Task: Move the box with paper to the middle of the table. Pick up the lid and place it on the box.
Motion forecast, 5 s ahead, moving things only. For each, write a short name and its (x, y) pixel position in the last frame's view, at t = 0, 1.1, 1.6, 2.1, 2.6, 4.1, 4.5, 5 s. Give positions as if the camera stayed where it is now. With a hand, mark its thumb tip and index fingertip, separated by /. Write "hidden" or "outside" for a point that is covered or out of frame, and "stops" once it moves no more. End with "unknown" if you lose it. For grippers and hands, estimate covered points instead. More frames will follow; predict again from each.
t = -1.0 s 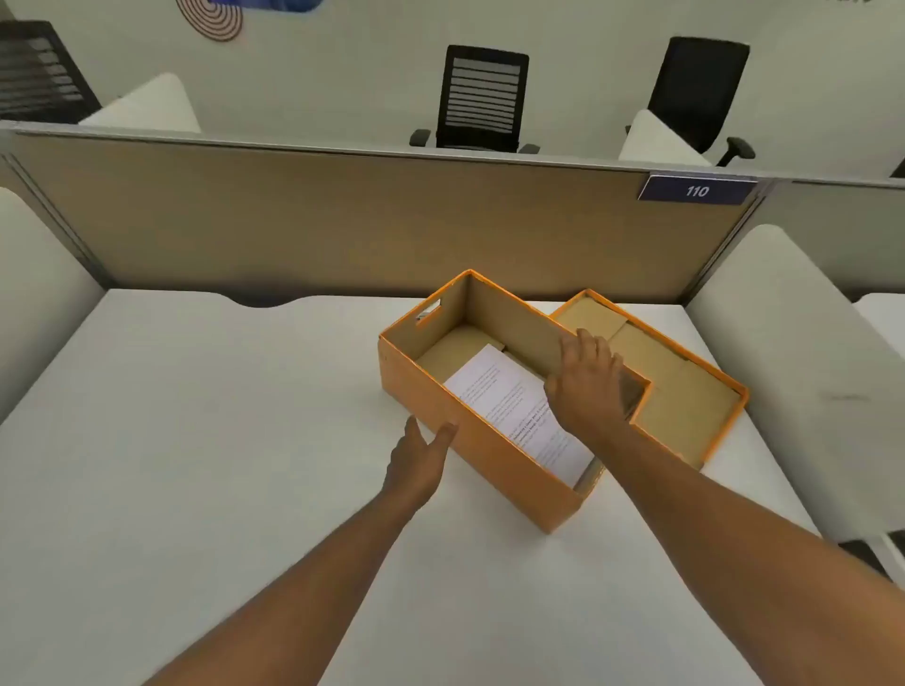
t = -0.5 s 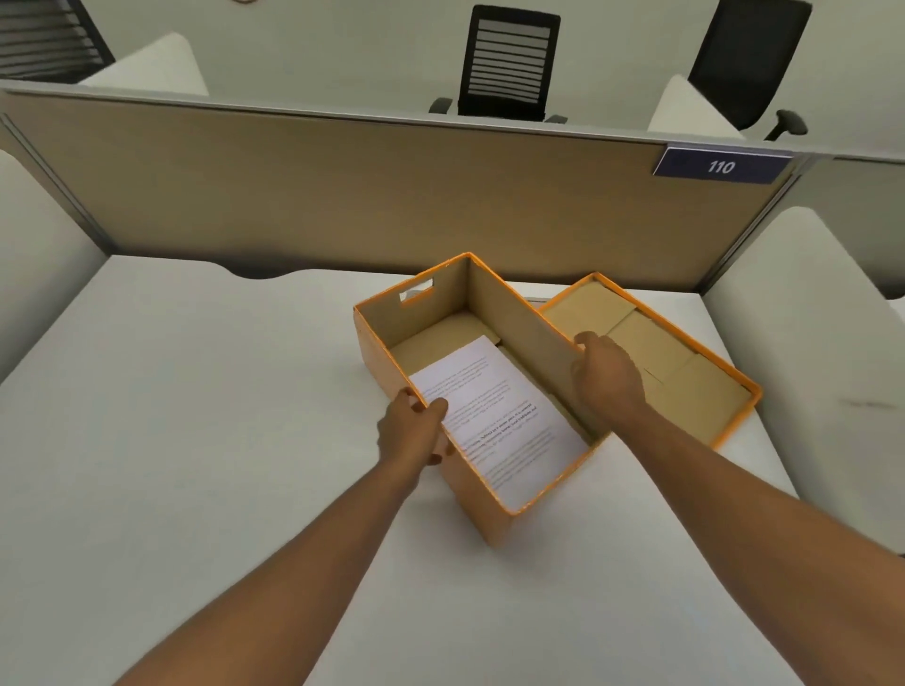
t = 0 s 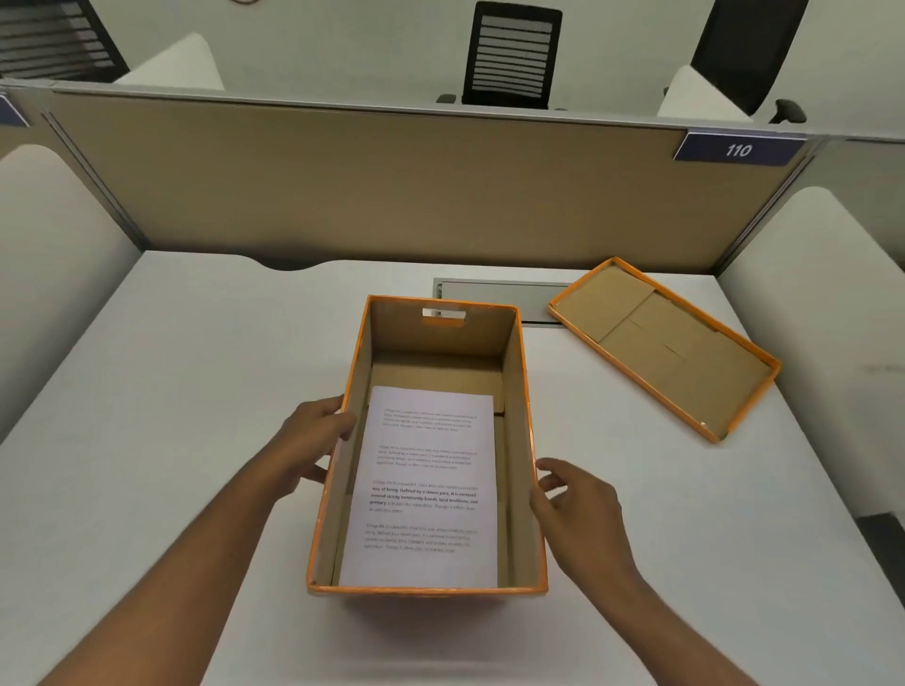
orange cardboard box with paper inside: (433, 450) (429, 498) (432, 515) (441, 515) (432, 518) (397, 522) stops
glossy orange box lid: (662, 347) (662, 347) (662, 347) (662, 347) (662, 347) (640, 452) (642, 495) (646, 468)
left hand: (349, 424)/(367, 426) (334, 438)/(336, 424) (335, 450)/(334, 433) (342, 450)/(342, 433) (413, 471)/(398, 420) (661, 520)/(645, 482) (664, 570)/(651, 522) (702, 491)/(650, 469)
right hand: (525, 477)/(535, 460) (506, 437)/(503, 454) (514, 453)/(505, 466) (523, 452)/(517, 461) (526, 449)/(524, 446) (686, 512)/(683, 477) (726, 505)/(743, 474) (795, 420)/(763, 421)

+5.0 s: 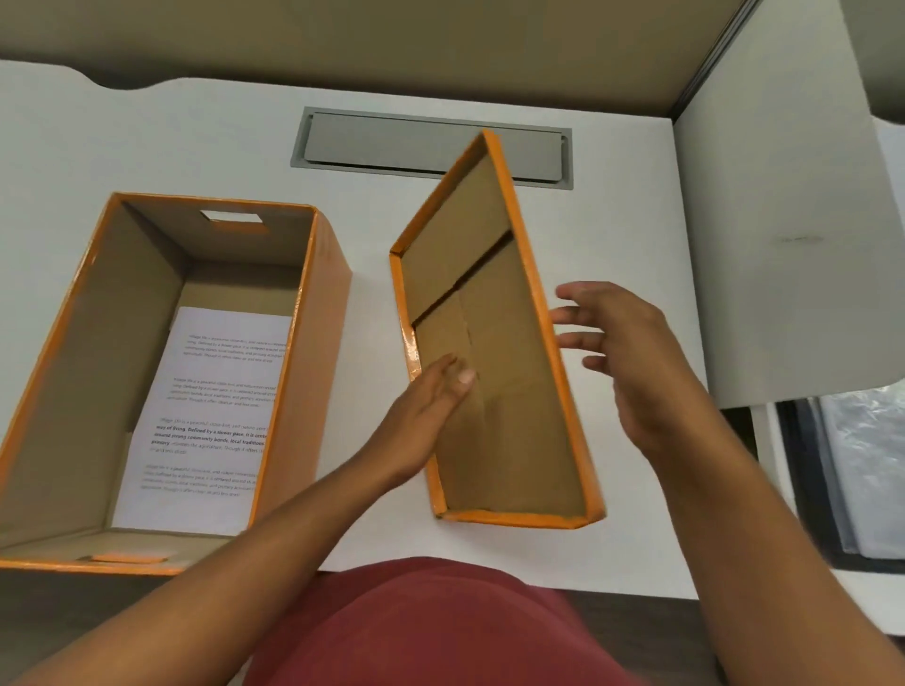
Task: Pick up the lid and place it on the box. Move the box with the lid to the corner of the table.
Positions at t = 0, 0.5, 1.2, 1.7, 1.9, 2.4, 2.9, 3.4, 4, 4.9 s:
orange cardboard box with paper inside: (181, 379) (181, 379) (181, 379) hidden hidden hidden hidden hidden (185, 396) outside
glossy orange box lid: (492, 347) (414, 339) (252, 321) (183, 366) (192, 367) (227, 367) (266, 371) (235, 368) (150, 384) outside
left hand: (472, 370)/(456, 345) (452, 368)/(405, 286) (108, 303)/(58, 218) (46, 342)/(38, 298) (64, 335)/(55, 295) (63, 254)/(68, 229) (112, 181)/(136, 182) (58, 258)/(53, 235) outside/(50, 380) outside
right hand: (582, 289)/(554, 290) (487, 324)/(479, 308) (363, 338)/(378, 324) (244, 372)/(286, 346) (252, 371)/(284, 348) (275, 276)/(321, 259) (291, 202)/(306, 212) (253, 249)/(322, 229) (193, 432)/(263, 395) outside/(31, 253)

